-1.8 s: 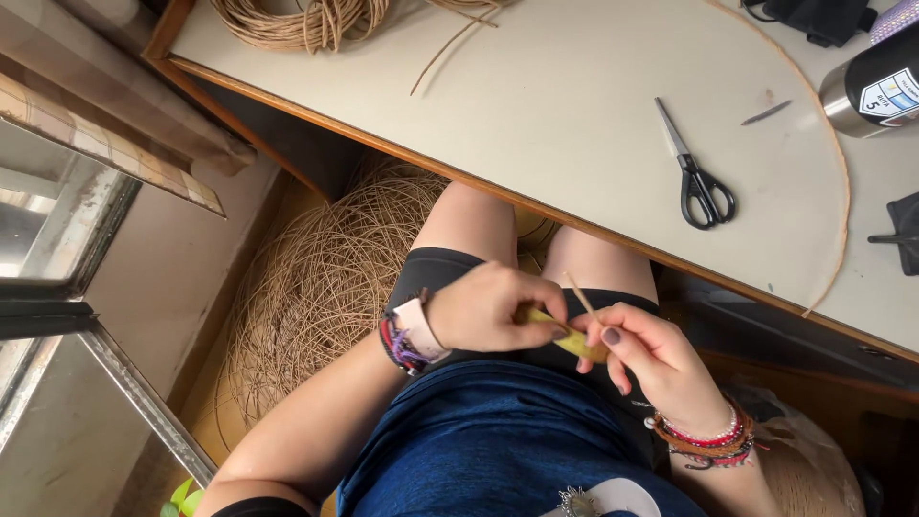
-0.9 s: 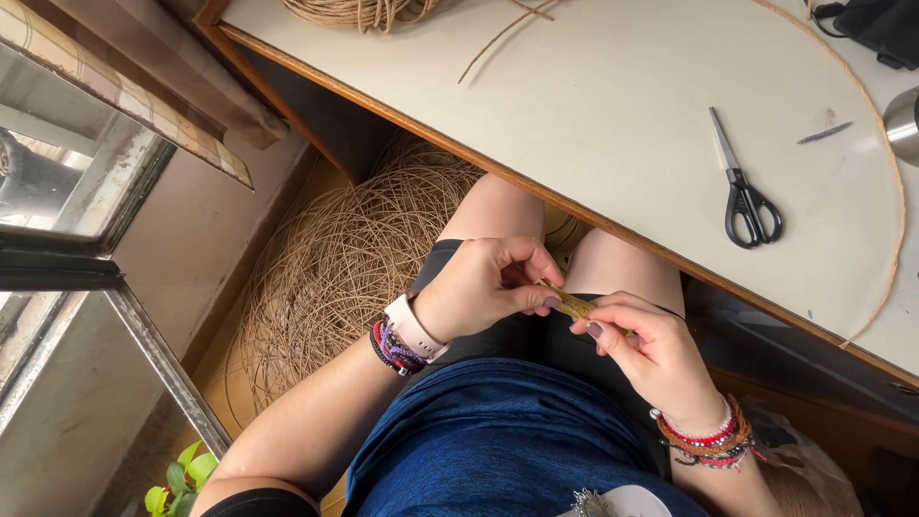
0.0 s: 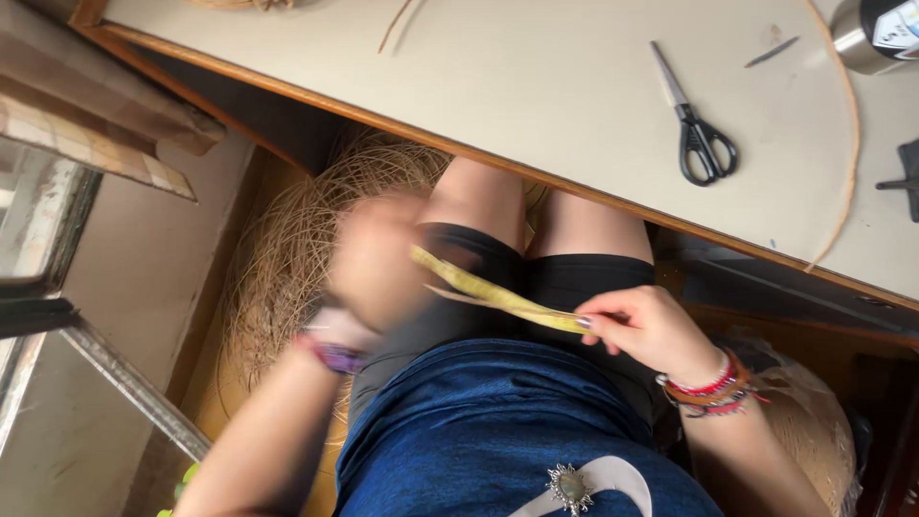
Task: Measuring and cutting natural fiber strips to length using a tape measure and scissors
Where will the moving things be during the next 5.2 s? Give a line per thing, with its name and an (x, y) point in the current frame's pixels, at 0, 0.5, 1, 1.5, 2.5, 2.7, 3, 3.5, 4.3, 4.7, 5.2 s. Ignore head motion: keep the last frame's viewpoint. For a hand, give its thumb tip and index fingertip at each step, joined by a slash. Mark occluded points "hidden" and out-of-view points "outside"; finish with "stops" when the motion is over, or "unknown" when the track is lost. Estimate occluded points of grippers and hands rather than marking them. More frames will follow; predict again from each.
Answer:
yellow tape measure: (495, 296) (526, 298) (526, 323) (546, 316) (588, 337) (587, 335) (584, 334) (488, 297) (523, 312) stops
long tan fiber strand: (481, 302) (527, 291) (563, 325) (550, 307) (413, 293) (417, 293) (409, 290) (430, 295) (583, 269) (630, 309) (455, 275)
left hand: (443, 251)/(438, 219) (432, 265)/(414, 275) (550, 299)/(533, 281) (466, 284)/(460, 287) (591, 321)/(581, 328) (587, 317)/(575, 328) (585, 319)/(572, 327) (659, 324)/(649, 326) (497, 187)/(491, 183) (589, 290)/(595, 289) (605, 320)/(591, 319)
right hand: (589, 324)/(575, 325) (654, 334)/(638, 335) (617, 335)/(606, 343) (673, 341)/(655, 338) (679, 348)/(672, 343) (687, 351)/(680, 345) (680, 349)/(674, 339) (667, 326)/(659, 323) (678, 320)/(656, 327) (691, 335)/(668, 340) (646, 327)/(633, 336)

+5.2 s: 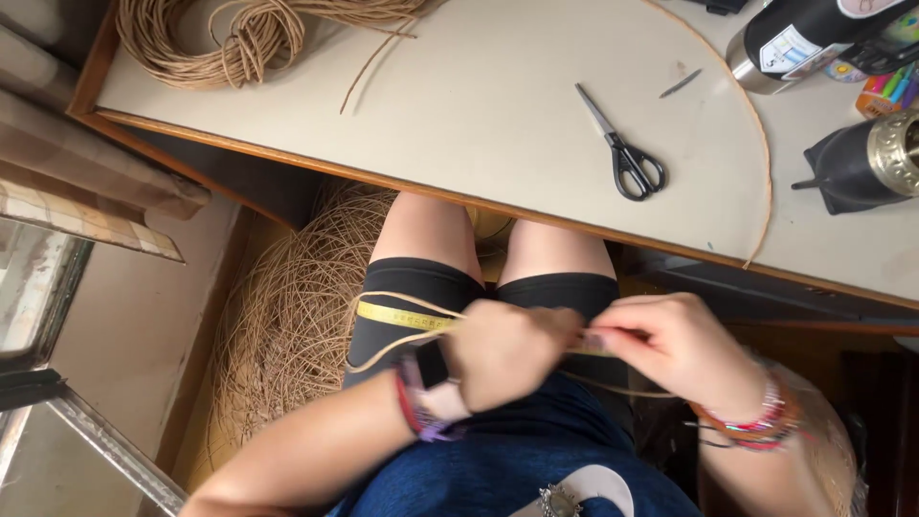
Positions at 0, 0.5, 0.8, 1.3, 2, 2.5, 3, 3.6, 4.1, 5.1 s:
long tan fiber strand: (424, 304) (393, 297) (544, 284) (574, 295) (534, 279) (504, 284) (570, 290) (508, 253) (452, 244) (496, 246)
left hand: (563, 331)/(551, 332) (568, 347)/(567, 295) (423, 271)/(402, 272) (550, 296)/(545, 306) (519, 204)/(541, 235) (363, 169)/(366, 143) (489, 301)/(511, 283) (430, 265)/(432, 252) (356, 246)/(351, 244) (359, 278)/(350, 252)
right hand: (603, 334)/(594, 345) (579, 325)/(589, 341) (673, 323)/(660, 332) (601, 297)/(590, 317) (540, 272)/(531, 296) (631, 323)/(643, 353) (640, 320)/(652, 341) (606, 276)/(610, 300) (579, 270)/(580, 284) (634, 264)/(627, 264)

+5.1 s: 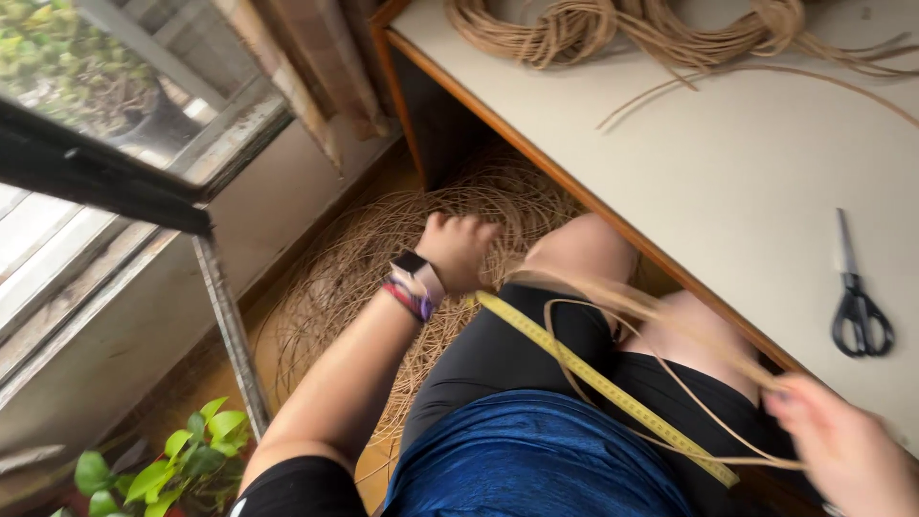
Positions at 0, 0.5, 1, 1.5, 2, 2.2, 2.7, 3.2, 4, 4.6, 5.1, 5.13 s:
yellow tape measure: (600, 383) (600, 383) (600, 383) (600, 383) (600, 383) (600, 383) (600, 383) (606, 368) (670, 414) (653, 388) (662, 378) (660, 378)
long tan fiber strand: (632, 304) (659, 321) (659, 375) (618, 316) (600, 319) (575, 303) (552, 263) (561, 283) (607, 300) (683, 346) (621, 287) (620, 286)
left hand: (503, 271)/(504, 244) (625, 286)/(613, 286) (637, 378)/(618, 367) (546, 288)/(527, 278) (584, 319)/(567, 312) (559, 298)/(546, 292) (509, 309)/(541, 280) (604, 363)/(588, 353) (690, 418)/(688, 420) (661, 373)/(657, 370) (680, 380)/(687, 377) (678, 378)/(686, 375)
right hand: (781, 400)/(768, 395) (767, 412)/(773, 430) (687, 394)/(685, 404) (714, 377)/(709, 396) (629, 324)/(608, 327) (602, 309)/(589, 312) (616, 297)/(606, 300) (660, 354)/(648, 360) (747, 420)/(719, 404) (737, 406)/(716, 413) (718, 385)/(696, 366) (715, 384)/(694, 364)

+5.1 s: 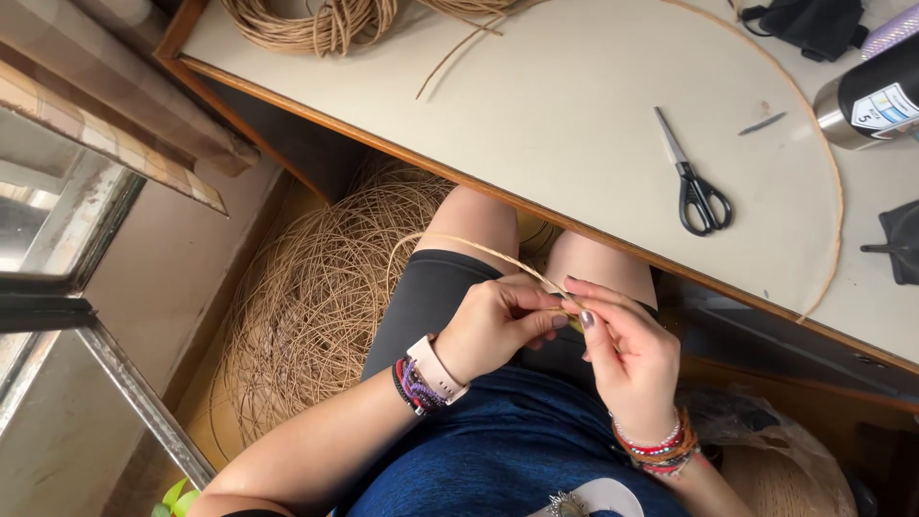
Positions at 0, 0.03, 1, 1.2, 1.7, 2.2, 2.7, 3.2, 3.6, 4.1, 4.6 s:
yellow tape measure: (569, 319) (567, 320) (550, 294) (533, 299) (546, 341) (521, 338) (554, 355) (541, 354) (541, 351) (525, 354) (536, 345)
long tan fiber strand: (488, 250) (487, 249) (421, 223) (368, 215) (380, 283) (281, 260) (397, 289) (551, 346) (550, 343) (546, 351) (534, 339)
left hand: (567, 318)/(574, 313) (565, 317)/(574, 311) (471, 236)/(477, 270) (426, 223)/(436, 255) (536, 327)/(527, 329) (406, 290)/(414, 288) (549, 345)/(532, 353) (497, 333)/(474, 346) (465, 322)/(440, 337) (501, 335)/(501, 321) (527, 343)/(515, 348)
right hand: (589, 313)/(569, 302) (586, 313)/(567, 300) (648, 343)/(634, 337) (652, 352)/(638, 353) (572, 339)/(558, 341) (653, 374)/(641, 376) (622, 366)/(609, 362) (642, 378)/(633, 375) (643, 379)/(635, 376) (598, 369)/(592, 365) (544, 345)/(544, 342)

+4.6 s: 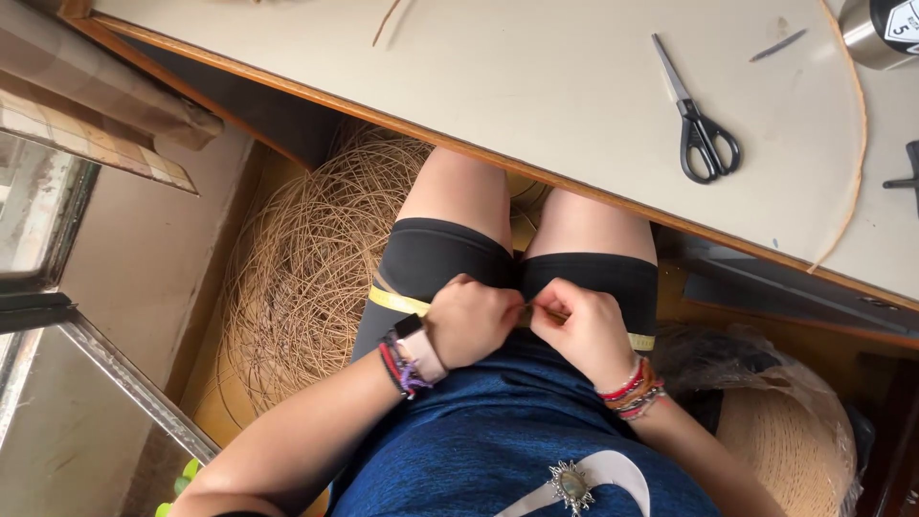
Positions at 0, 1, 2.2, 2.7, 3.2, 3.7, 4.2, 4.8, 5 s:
black-handled scissors: (692, 118) (638, 184) (601, 299) (603, 279) (675, 152) (660, 153) stops
long tan fiber strand: (527, 304) (586, 217) (594, 281) (595, 257) (618, 233) (631, 213) (476, 219) (607, 247) (581, 245)
left hand: (521, 309)/(509, 315) (526, 227)/(528, 253) (571, 296)/(559, 325) (582, 263)/(563, 302) (582, 230)/(574, 260) (614, 226)/(602, 243) (632, 280)/(635, 286) (618, 262)/(635, 253) (552, 202)/(566, 216)
right hand: (538, 310)/(538, 307) (659, 234)/(652, 181) (584, 350)/(574, 335) (586, 323)/(588, 330) (668, 210)/(683, 160) (645, 244)/(616, 247) (654, 267)/(628, 245) (613, 283)/(599, 322) (626, 296)/(599, 298)

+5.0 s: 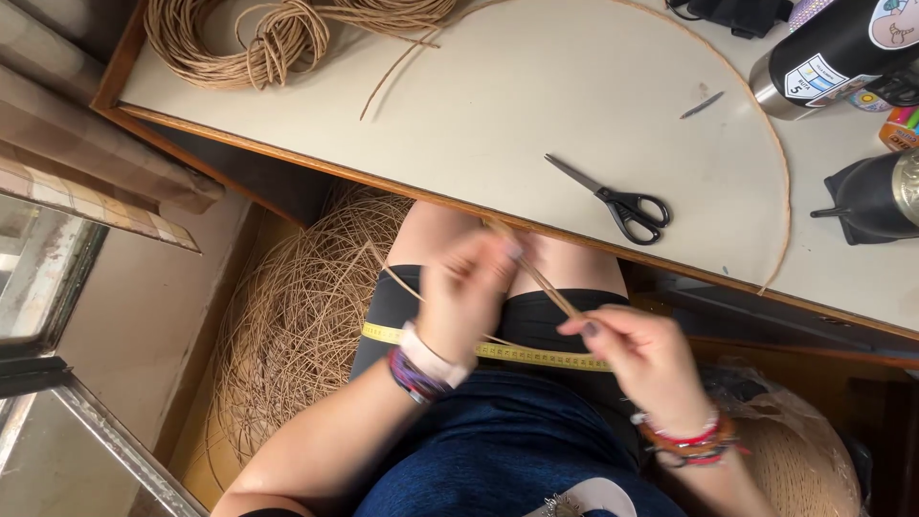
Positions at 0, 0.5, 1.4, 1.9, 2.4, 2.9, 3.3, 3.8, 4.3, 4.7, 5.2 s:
long tan fiber strand: (543, 283) (546, 343) (580, 322) (435, 324) (573, 329) (568, 307) (583, 312) (584, 328) (596, 342) (578, 304) (564, 305)
left hand: (511, 245)/(524, 256) (504, 294)/(478, 231) (532, 290)/(528, 294) (598, 360)/(562, 339) (550, 351)/(536, 272) (455, 300)/(461, 251) (490, 231)/(483, 240) (543, 290)/(522, 297) (586, 347)/(553, 334) (476, 302)/(468, 285) (426, 279)/(409, 292)
right hand: (590, 328)/(567, 332) (618, 356)/(608, 366) (649, 352)/(631, 357) (605, 351)/(614, 363) (649, 357)/(634, 359) (695, 352)/(679, 351) (704, 356)/(688, 362) (645, 356)/(635, 357) (619, 347)/(614, 353) (676, 347)/(660, 354) (724, 362)/(707, 368)

